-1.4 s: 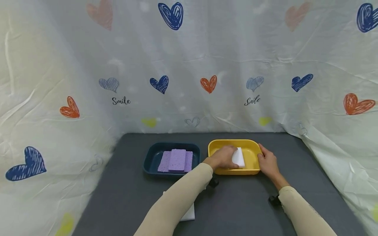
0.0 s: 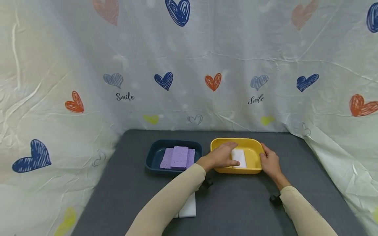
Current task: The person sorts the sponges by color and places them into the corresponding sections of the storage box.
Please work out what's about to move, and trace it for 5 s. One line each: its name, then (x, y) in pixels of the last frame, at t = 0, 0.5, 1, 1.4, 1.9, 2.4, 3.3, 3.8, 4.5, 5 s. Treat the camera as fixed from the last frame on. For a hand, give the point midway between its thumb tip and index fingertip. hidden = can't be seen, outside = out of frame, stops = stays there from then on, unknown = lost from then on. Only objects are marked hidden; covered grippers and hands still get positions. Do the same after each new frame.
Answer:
white sponge: (188, 206) (188, 206) (188, 206) (188, 206) (188, 206) (188, 206) (188, 206) (186, 203) (197, 201) (209, 188)
left hand: (226, 152) (226, 155) (224, 162) (218, 171) (209, 183) (196, 191) (176, 200) (176, 200) (186, 197) (197, 185)

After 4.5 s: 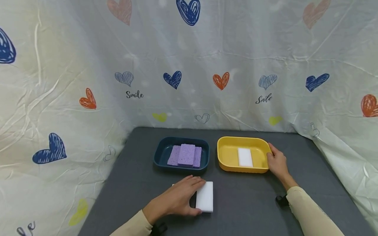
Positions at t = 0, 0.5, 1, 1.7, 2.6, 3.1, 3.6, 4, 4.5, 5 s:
white sponge: (204, 197) (216, 185) (226, 166) (231, 152) (232, 154) stops
left hand: (193, 194) (203, 182) (212, 164) (218, 151) (220, 151) (219, 155) (221, 154) (221, 151) (220, 149) (216, 153)

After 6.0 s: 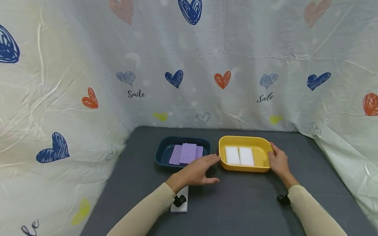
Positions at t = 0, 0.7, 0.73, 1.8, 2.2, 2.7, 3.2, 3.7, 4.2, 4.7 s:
white sponge: (180, 205) (180, 205) (180, 205) (180, 205) (180, 205) (181, 197) (181, 198) (181, 197) (185, 193) (195, 189)
left hand: (208, 168) (197, 177) (197, 177) (183, 185) (179, 190) (176, 192) (176, 194) (175, 194) (179, 190) (187, 186)

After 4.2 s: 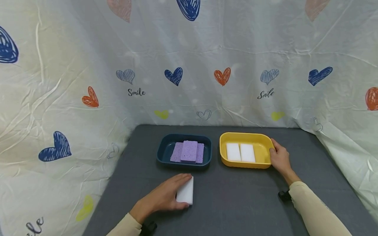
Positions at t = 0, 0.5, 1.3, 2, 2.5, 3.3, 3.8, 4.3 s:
white sponge: (185, 190) (194, 186) (214, 168) (227, 158) (236, 154) (242, 151) stops
left hand: (180, 188) (188, 183) (207, 166) (220, 156) (228, 152) (232, 148) stops

